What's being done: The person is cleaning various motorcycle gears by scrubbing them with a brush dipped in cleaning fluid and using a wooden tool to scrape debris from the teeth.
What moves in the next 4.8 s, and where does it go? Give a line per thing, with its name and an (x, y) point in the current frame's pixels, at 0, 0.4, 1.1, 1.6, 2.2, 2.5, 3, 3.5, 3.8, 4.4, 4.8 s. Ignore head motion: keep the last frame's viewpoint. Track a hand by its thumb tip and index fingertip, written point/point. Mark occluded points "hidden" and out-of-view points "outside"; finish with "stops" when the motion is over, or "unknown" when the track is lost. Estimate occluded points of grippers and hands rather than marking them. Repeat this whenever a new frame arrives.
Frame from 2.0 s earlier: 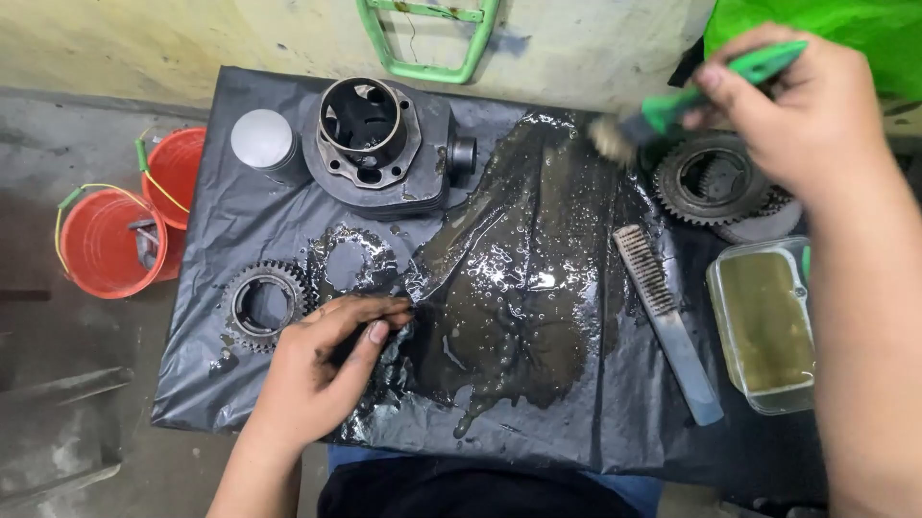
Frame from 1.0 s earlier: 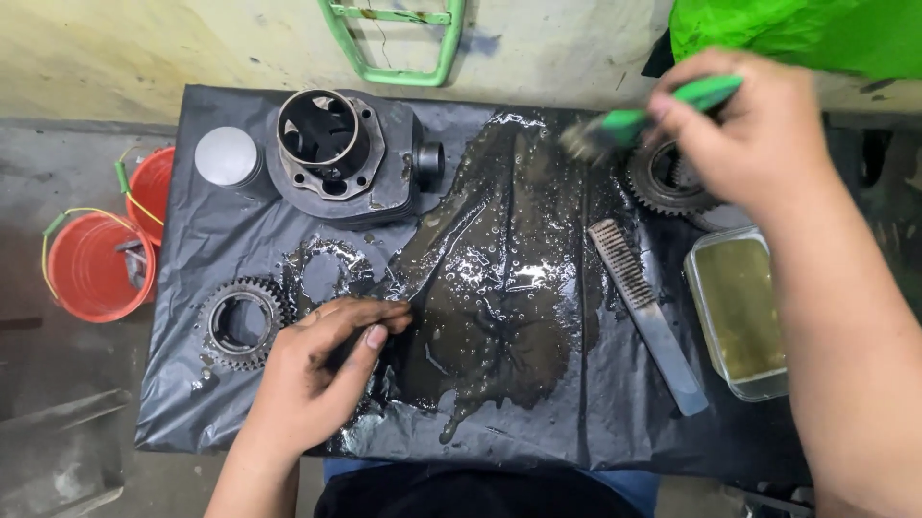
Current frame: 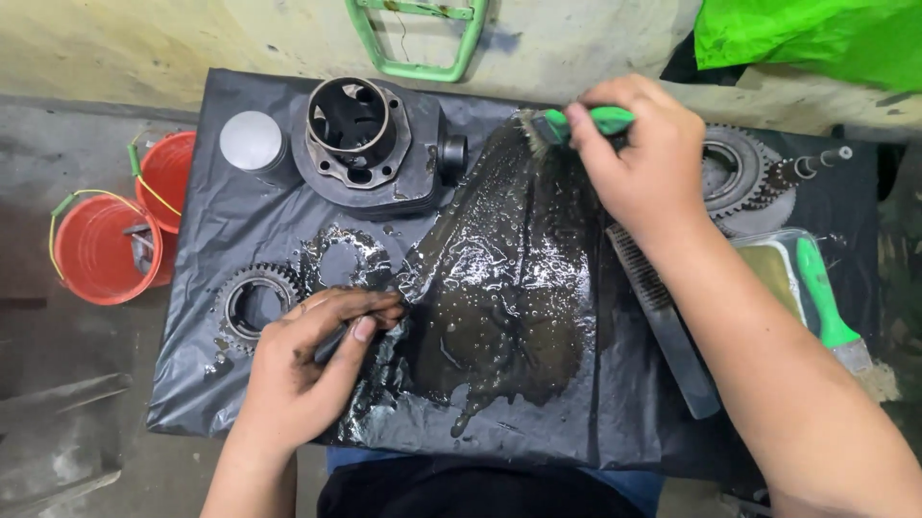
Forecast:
green-handled paintbrush: (571, 124) (480, 229) (665, 57) (742, 31) outside outside (690, 60) (694, 53) (713, 52) (738, 90) (735, 210)
large dark steel ring gear: (716, 170) (716, 170) (716, 170) (716, 170) (716, 174) (704, 178) (572, 221) (455, 235) (454, 242) (490, 266) (507, 284)
left hand: (371, 320)/(394, 309) (365, 314)/(388, 309) (441, 321)/(464, 306) (657, 290)/(656, 252) (705, 237)/(743, 112) (679, 259)/(734, 115) (584, 298)/(576, 166) (417, 185)/(496, 185) (361, 169)/(508, 187) (428, 199)/(544, 212) (443, 216)/(563, 234)
right hand: (575, 107)/(581, 108) (484, 205)/(486, 211) (671, 37)/(671, 45) outside outside outside (713, 52)/(704, 46) (700, 77)/(698, 47) (723, 71)/(716, 43) (815, 83)/(783, 83) (843, 241)/(805, 225)

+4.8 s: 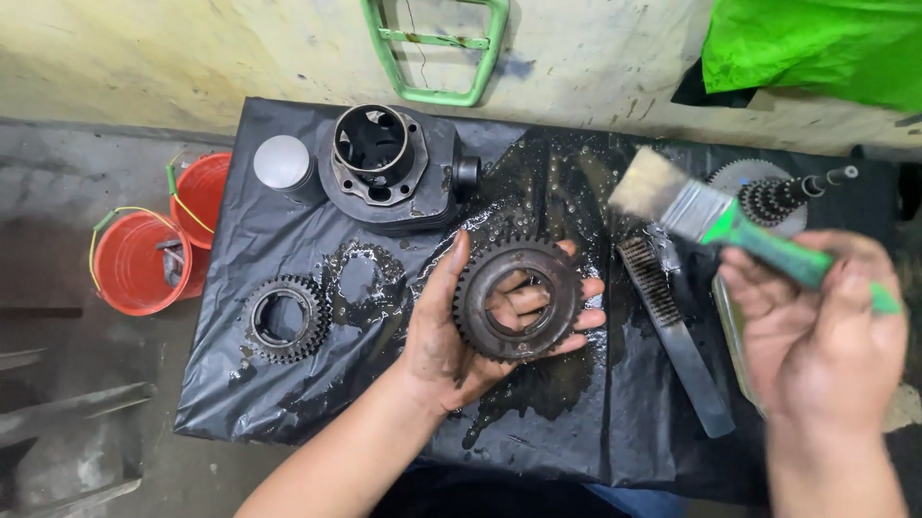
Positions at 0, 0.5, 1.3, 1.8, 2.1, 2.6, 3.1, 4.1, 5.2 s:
green-handled paintbrush: (742, 230) (665, 315) (691, 365) (732, 352) (735, 356) (688, 415) (684, 371) (692, 390) (681, 259)
large dark steel ring gear: (519, 299) (519, 300) (508, 284) (513, 281) (524, 296) (541, 321) (561, 357) (521, 309) (530, 304)
left hand: (458, 234)/(573, 252) (461, 249)/(560, 250) (435, 240)/(542, 235) (418, 240)/(534, 234) (458, 252)/(542, 233) (476, 266)/(573, 250) (513, 292)/(603, 286) (450, 263)/(545, 238) (457, 260)/(542, 226)
right hand: (849, 261)/(812, 246) (742, 366)/(713, 342) (781, 431)/(763, 394) (824, 424)/(800, 380) (832, 422)/(796, 385) (780, 457)/(728, 420) (770, 427)/(737, 393) (764, 431)/(733, 397) (627, 339)/(639, 305)

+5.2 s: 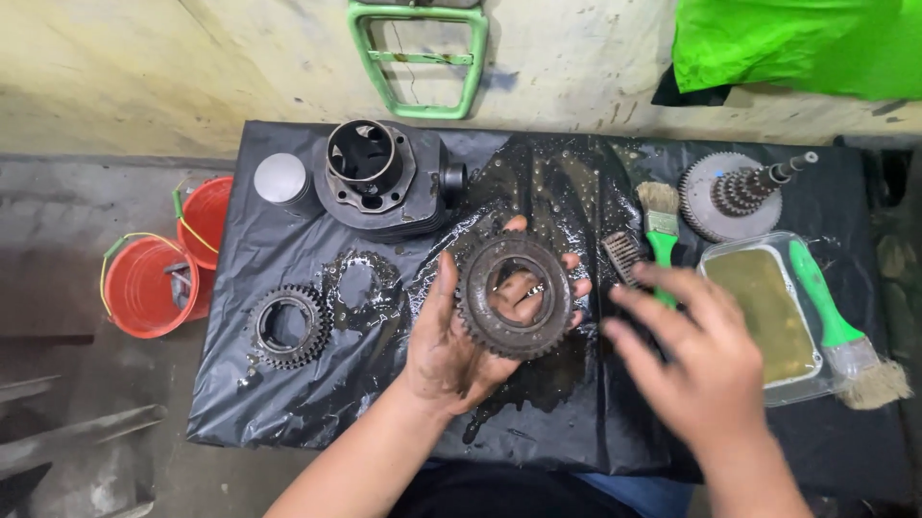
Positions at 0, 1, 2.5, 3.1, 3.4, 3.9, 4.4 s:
large dark steel ring gear: (514, 294) (632, 262) (541, 318) (513, 311) (508, 303) (502, 302) (497, 300)
left hand: (444, 256)/(523, 222) (445, 264)/(561, 252) (491, 283)/(562, 284) (455, 278)/(549, 279) (445, 269)/(548, 267) (440, 267)/(543, 267) (436, 266)/(532, 262)
right hand: (610, 324)/(618, 290) (697, 248)/(706, 241) (513, 310)/(530, 270) (559, 279)/(557, 260) (577, 262)/(570, 256) (600, 206)/(583, 195) (622, 144)/(632, 139)

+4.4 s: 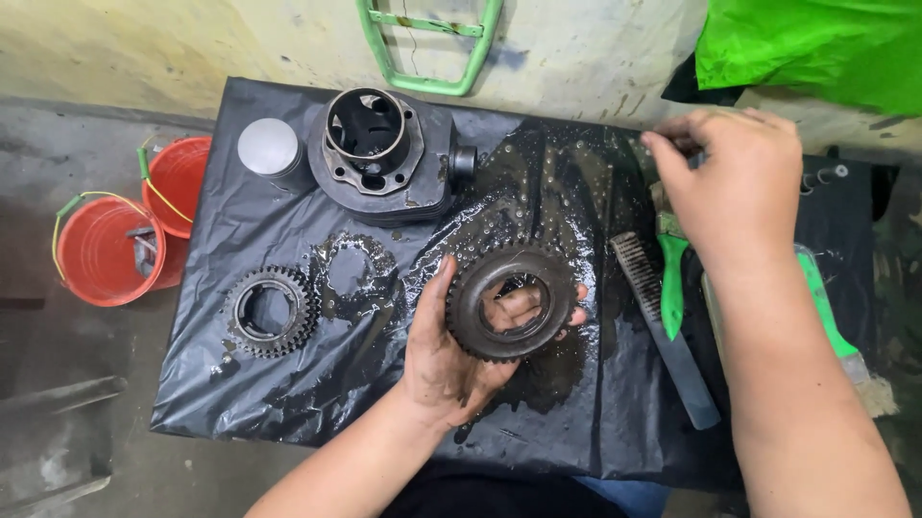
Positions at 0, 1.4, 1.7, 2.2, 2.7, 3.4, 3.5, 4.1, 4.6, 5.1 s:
large dark steel ring gear: (510, 301) (518, 309) (513, 310) (517, 309) (514, 313) (515, 311) (516, 303) (521, 311) (601, 296) (650, 273)
left hand: (447, 260)/(548, 261) (454, 266)/(556, 271) (448, 265)/(553, 269) (456, 264)/(558, 268) (450, 268)/(558, 277) (451, 264)/(555, 271) (452, 260)/(557, 271) (458, 263)/(564, 274) (434, 261)/(550, 244) (451, 264)/(562, 267)
right hand: (648, 139)/(659, 135) (645, 170)/(651, 132) (624, 167)/(634, 138) (546, 284)/(554, 252) (627, 222)/(639, 217) (632, 187)/(635, 125) (627, 181)/(638, 160) (590, 254)/(577, 242) (636, 271)/(646, 279) (692, 236)/(698, 259)

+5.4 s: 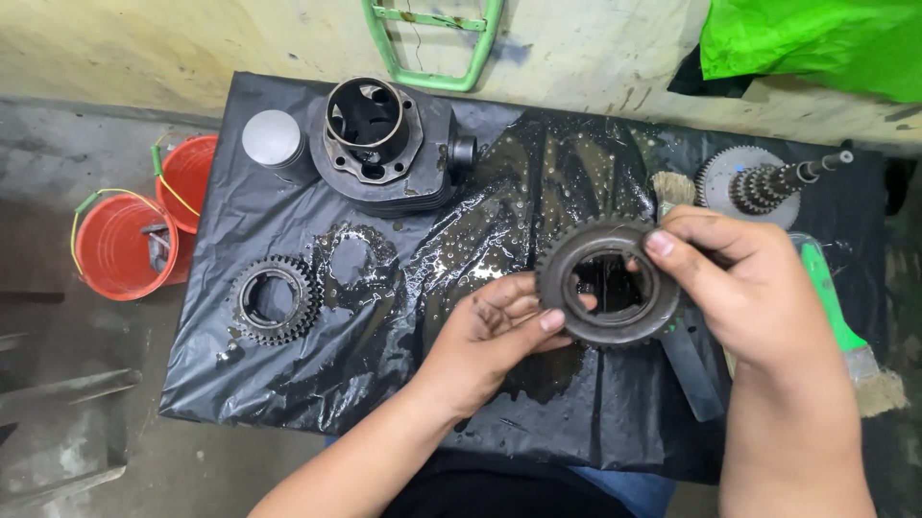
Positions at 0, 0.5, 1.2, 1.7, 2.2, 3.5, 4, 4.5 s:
large dark steel ring gear: (608, 281) (575, 284) (537, 268) (535, 272) (529, 267) (523, 255) (538, 268) (640, 251)
left hand: (559, 322)/(570, 288) (538, 315)/(545, 284) (499, 305)/(505, 277) (498, 307)/(501, 277) (491, 301)/(496, 274) (486, 288)/(494, 261) (497, 296)/(509, 275) (402, 256)/(501, 235)
right hand: (651, 242)/(647, 262) (619, 244)/(613, 223) (647, 201)/(636, 194) (586, 248)/(586, 234) (595, 222)/(590, 211) (612, 193)/(598, 193) (595, 272)/(597, 251) (693, 252)/(703, 235)

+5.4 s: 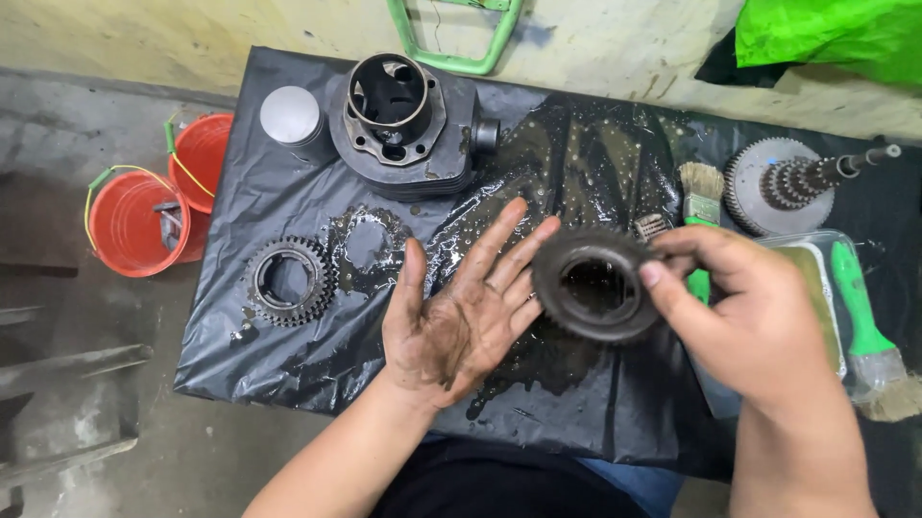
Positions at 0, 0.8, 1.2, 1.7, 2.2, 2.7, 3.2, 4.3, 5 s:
large dark steel ring gear: (601, 286) (648, 280) (693, 261) (700, 257) (696, 264) (677, 267) (678, 269) (557, 296) (518, 276)
left hand: (411, 246)/(524, 206) (565, 303)/(574, 273) (521, 268)/(537, 246) (519, 286)/(538, 254) (525, 277)/(488, 286) (527, 277)/(501, 267) (476, 286)/(543, 253) (492, 213)/(618, 242) (453, 215)/(559, 207)
right hand: (650, 275)/(653, 250) (720, 262)/(723, 237) (769, 244)/(774, 222) (781, 244)/(786, 225) (774, 253)/(782, 228) (749, 260)/(759, 234) (749, 262)/(755, 236) (688, 235)/(682, 222) (707, 304)/(706, 270)

